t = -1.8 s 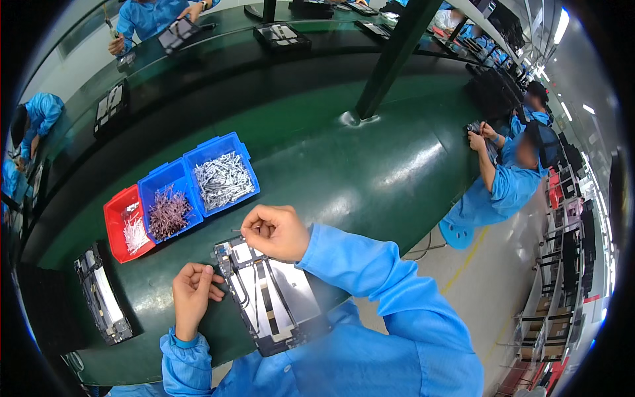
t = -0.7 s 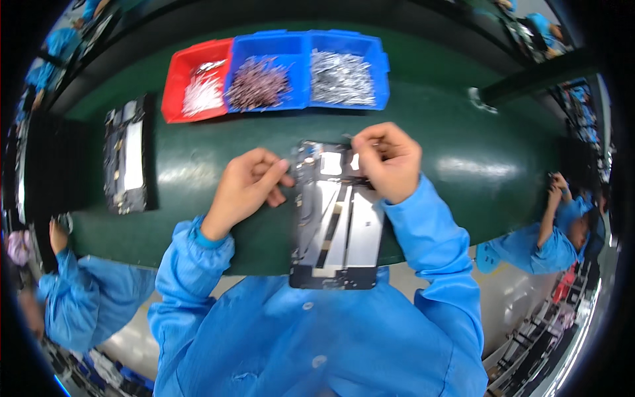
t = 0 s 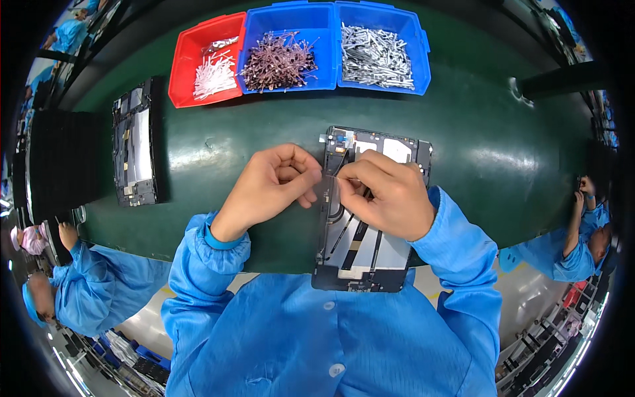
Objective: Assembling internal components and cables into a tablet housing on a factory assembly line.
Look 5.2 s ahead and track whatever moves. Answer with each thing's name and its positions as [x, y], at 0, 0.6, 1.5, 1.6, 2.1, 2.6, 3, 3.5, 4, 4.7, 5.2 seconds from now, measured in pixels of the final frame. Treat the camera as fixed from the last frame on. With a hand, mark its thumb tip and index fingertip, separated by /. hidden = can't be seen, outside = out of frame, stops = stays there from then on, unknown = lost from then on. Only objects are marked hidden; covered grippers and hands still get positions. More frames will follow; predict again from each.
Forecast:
left hand: [318, 172]/[315, 172] [319, 175]/[314, 174] [313, 180]/[309, 175] [313, 181]/[309, 175] [316, 179]/[310, 175] [330, 176]/[321, 169] [315, 150]/[305, 159] [315, 148]/[306, 155] unknown
right hand: [347, 182]/[349, 176] [347, 181]/[347, 175] [340, 186]/[350, 180] [340, 186]/[351, 181] [349, 185]/[353, 181] [361, 142]/[367, 141] [373, 60]/[375, 48] [381, 63]/[381, 61] [388, 52]/[389, 45] [387, 53]/[388, 43] [387, 79]/[382, 68]

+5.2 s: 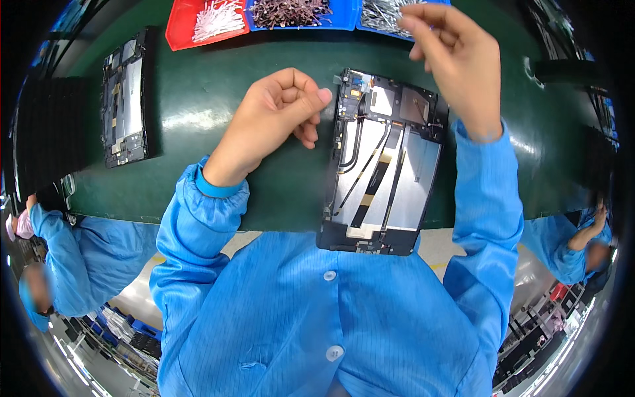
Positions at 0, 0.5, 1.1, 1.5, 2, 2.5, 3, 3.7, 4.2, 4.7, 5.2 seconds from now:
open tablet housing on black tray: [382, 163] [382, 163] [382, 163] [382, 163] [382, 163] [380, 167] [335, 136] [280, 117] [279, 116] [284, 117] [293, 118]
small silver-white button strip: [401, 17] [349, 101] [352, 112] [350, 123] [404, 86] [403, 135] [483, 132] [334, 230] [336, 243] [343, 245] [349, 243]
left hand: [328, 95]/[319, 101] [341, 106]/[341, 101] [339, 107]/[340, 110] [339, 114]/[341, 123] [201, 38]/[200, 40] [336, 175]/[321, 133] [333, 185]/[324, 144] [297, 161]/[269, 129] [298, 159]/[264, 111] [300, 159]/[268, 111] [306, 159]/[270, 111]
right hand: [409, 26]/[403, 16] [361, 110]/[359, 97] [366, 117]/[365, 107] [366, 132]/[365, 119] [408, 92]/[409, 82] [411, 138]/[415, 138] [486, 137]/[488, 131] [359, 225]/[364, 222] [347, 243]/[357, 233] [353, 246]/[366, 237] [358, 243]/[372, 237]

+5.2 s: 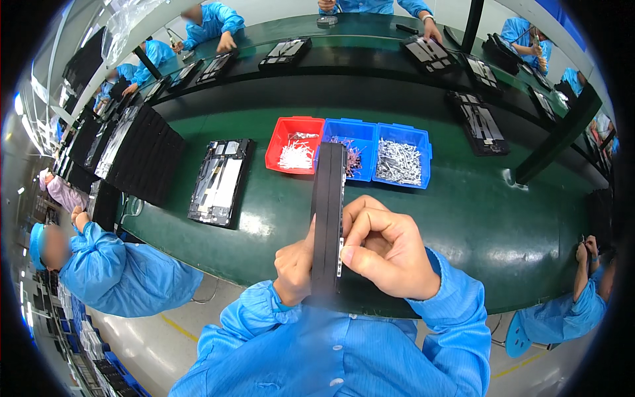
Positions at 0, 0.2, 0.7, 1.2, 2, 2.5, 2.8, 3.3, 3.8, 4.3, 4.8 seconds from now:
open tablet housing on black tray: [329, 222] [330, 222] [334, 225] [332, 225] [350, 240] [442, 242] [523, 234] [514, 229] stops
open tablet housing on black tray: [479, 122] [479, 122] [479, 122] [479, 122] [479, 122] [479, 122] [479, 122] [479, 122] [426, 103] [476, 265] [390, 271]
left hand: [332, 249]/[320, 217] [335, 257]/[326, 240] [330, 249]/[324, 229] [337, 250]/[323, 217] [318, 233]/[330, 225] [406, 271]/[397, 230] [364, 239]/[366, 226] [369, 227]/[371, 224] [359, 204]/[358, 199] [327, 182]/[324, 171] [316, 171]/[315, 167]
right hand: [344, 258]/[349, 257] [345, 257]/[351, 255] [349, 246]/[351, 239] [351, 267]/[350, 227] [396, 262]/[391, 236] [469, 273]/[472, 257] [538, 258]/[536, 252] [465, 137]/[460, 142] [488, 119]/[482, 130] [520, 303]/[512, 284] [411, 334]/[396, 337]

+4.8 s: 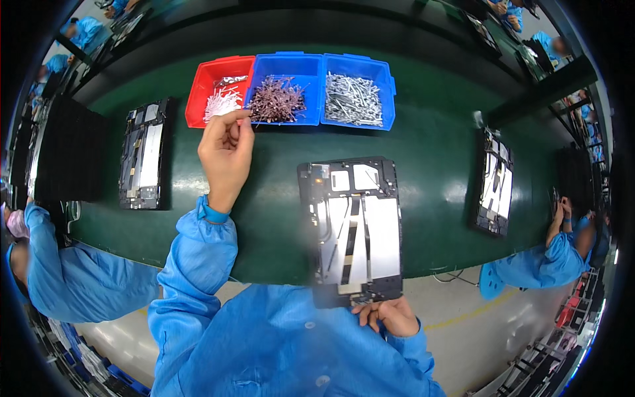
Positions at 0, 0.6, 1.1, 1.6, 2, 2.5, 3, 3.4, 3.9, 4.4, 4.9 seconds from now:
open tablet housing on black tray: [353, 230] [349, 232] [337, 228] stops
thin wired component: [254, 121] [294, 205] [330, 231] [314, 210] [309, 220] [310, 218] [298, 193] stops
left hand: [248, 122]/[247, 116] [279, 207]/[278, 197] [323, 236]/[322, 229] [306, 216]/[307, 206] [296, 223]/[299, 213] [285, 231]/[301, 208] [289, 193]/[288, 189] [291, 195]/[287, 195] stops
right hand: [387, 299]/[372, 302] [378, 221]/[398, 189] [358, 218]/[388, 188] [360, 220]/[374, 185] [314, 230]/[316, 217] [319, 224]/[320, 215] [312, 201]/[313, 195] [312, 205]/[311, 197] stops

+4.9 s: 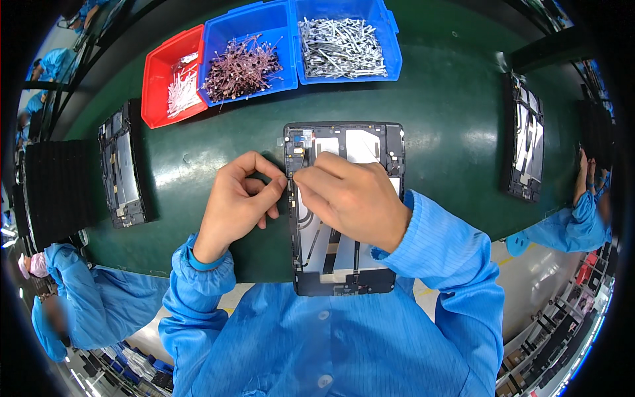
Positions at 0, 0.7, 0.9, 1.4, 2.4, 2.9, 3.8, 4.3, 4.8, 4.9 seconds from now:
open tablet housing on black tray: [344, 208] [344, 208] [344, 208] [344, 208] [344, 208] [344, 208] [344, 208] [333, 225] [244, 161] [251, 157]
small silver-white button strip: hidden hidden hidden [340, 53] [298, 169] [294, 174] [375, 190] [376, 189] [296, 353] [274, 343]
thin wired component: [291, 179] [302, 177] [304, 172] hidden hidden hidden hidden hidden hidden hidden
left hand: [283, 182]/[277, 181] [290, 180]/[284, 174] [296, 178]/[289, 169] [296, 175]/[291, 167] [278, 159]/[292, 160] [280, 163]/[289, 172] [293, 244]/[275, 194] [325, 232]/[331, 209] [282, 212]/[273, 207] [285, 210]/[275, 202]
right hand: [307, 191]/[302, 180] [322, 184]/[328, 180] [323, 178]/[330, 172] [345, 50]/[353, 49] [313, 172]/[308, 159] [305, 176]/[307, 168] [376, 187]/[381, 185] [385, 186]/[388, 183] [303, 355]/[313, 340] [286, 341]/[292, 330]

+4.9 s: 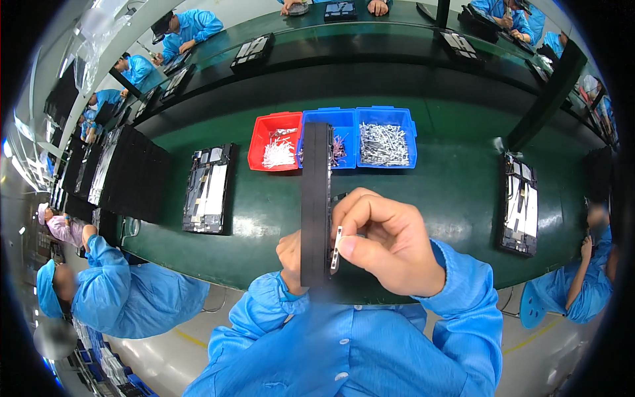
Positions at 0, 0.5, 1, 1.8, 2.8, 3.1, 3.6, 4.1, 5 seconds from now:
open tablet housing on black tray: [317, 206] [320, 207] [325, 210] [328, 212] [329, 214] [336, 216] [318, 205] [359, 245] [386, 247]
small silver-white button strip: [336, 248] [334, 239] [337, 242] [341, 246] [342, 251] [351, 252] hidden hidden hidden
left hand: [333, 245]/[328, 236] [332, 240]/[328, 222] [329, 243]/[322, 217] [334, 243]/[322, 217] [333, 239]/[318, 206] [339, 241]/[323, 209] [331, 242]/[324, 225] [337, 242]/[338, 216] [348, 313]/[353, 250]
right hand: [344, 243]/[347, 242] [340, 237]/[343, 237] [341, 243]/[346, 243] [344, 240]/[348, 236] [344, 243]/[345, 212] [353, 240]/[350, 209] [364, 248]/[369, 203] [391, 239]/[382, 228] [412, 245]/[414, 223]

